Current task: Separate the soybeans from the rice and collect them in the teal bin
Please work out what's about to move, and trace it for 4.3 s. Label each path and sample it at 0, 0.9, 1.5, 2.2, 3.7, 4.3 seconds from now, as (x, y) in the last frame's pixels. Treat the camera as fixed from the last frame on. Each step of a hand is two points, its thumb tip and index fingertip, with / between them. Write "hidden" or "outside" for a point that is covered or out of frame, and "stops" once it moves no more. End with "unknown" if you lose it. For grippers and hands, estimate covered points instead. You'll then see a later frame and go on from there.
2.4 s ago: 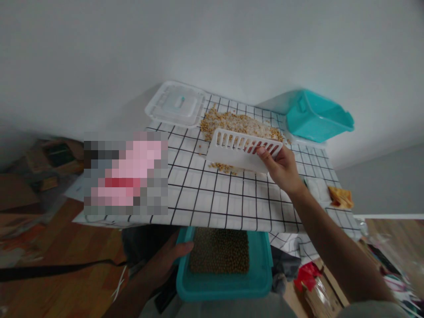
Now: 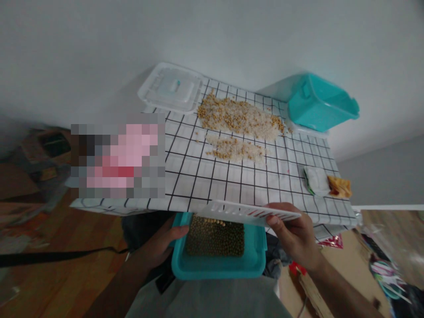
white slotted plastic scraper: (248, 213) (234, 141) (246, 152) (238, 154) (246, 146) (241, 152)
teal bin with soybeans: (219, 246) (219, 244) (219, 247) (219, 248) (204, 245) (209, 246)
small batch of soybeans and rice: (235, 149) (219, 152) (223, 147) (229, 139) (221, 156) (219, 162)
left hand: (188, 227)/(198, 216) (187, 225)/(194, 216) (187, 226)/(196, 214) (186, 227)/(196, 215) (172, 224)/(183, 213) (177, 224)/(188, 214)
right hand: (266, 218)/(263, 209) (250, 143)/(246, 138) (261, 154)/(256, 149) (254, 156)/(250, 150) (260, 149)/(258, 143) (255, 157)/(252, 150)

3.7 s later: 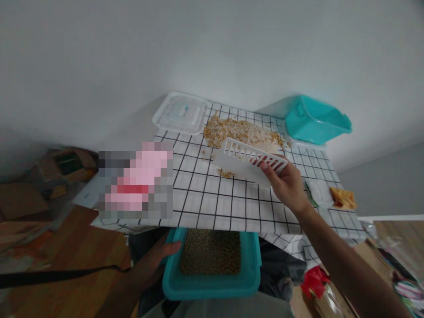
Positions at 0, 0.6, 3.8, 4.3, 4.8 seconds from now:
white slotted plastic scraper: (249, 163) (245, 169) (253, 141) (252, 145) (253, 149)
teal bin with soybeans: (212, 262) (217, 263) (225, 256) (223, 261) (226, 263)
small batch of soybeans and rice: (227, 173) (226, 179) (240, 165) (240, 167) (243, 170)
left hand: (181, 240)/(191, 229) (186, 240)/(195, 229) (196, 227)/(205, 223) (194, 241)/(199, 233) (199, 241)/(205, 233)
right hand: (263, 165)/(261, 160) (258, 173)/(255, 167) (268, 139)/(266, 135) (268, 144)/(267, 139) (269, 149)/(268, 145)

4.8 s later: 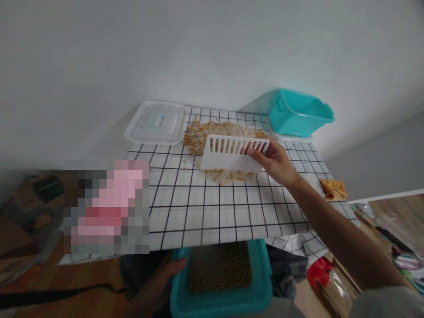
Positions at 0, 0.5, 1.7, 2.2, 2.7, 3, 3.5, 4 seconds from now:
white slotted plastic scraper: (234, 154) (237, 168) (254, 173) (280, 175) (283, 181) (288, 184) (295, 219) (282, 190)
teal bin with soybeans: (222, 277) (225, 278) (231, 276) (233, 276) (238, 275) (245, 272) (251, 270) (249, 271)
left hand: (190, 259)/(198, 247) (193, 257)/(201, 243) (200, 256)/(208, 246) (199, 257)/(207, 247) (204, 257)/(210, 241) (212, 256)/(218, 248) (221, 253)/(227, 248) (217, 256)/(223, 246)
right hand: (250, 152)/(250, 147) (252, 169)/(252, 163) (269, 175)/(270, 168) (296, 178)/(299, 171) (299, 186)/(302, 178) (304, 188)/(307, 180) (311, 223)/(311, 215) (300, 197)/(305, 189)

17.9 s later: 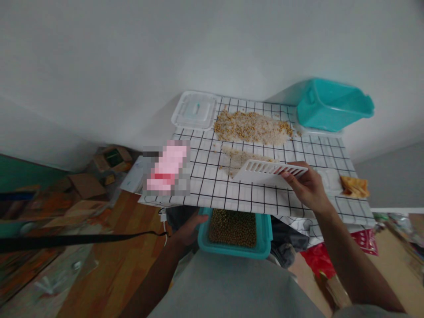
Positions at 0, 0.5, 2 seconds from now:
white slotted plastic scraper: (268, 173) (268, 166) (259, 176)
small batch of soybeans and rice: (238, 162) (235, 160) (247, 160)
left hand: (211, 219)/(211, 223) (212, 218)/(218, 218) (211, 211)/(214, 213)
right hand: (284, 175)/(284, 169) (283, 168)/(284, 161) (274, 179)/(273, 174)

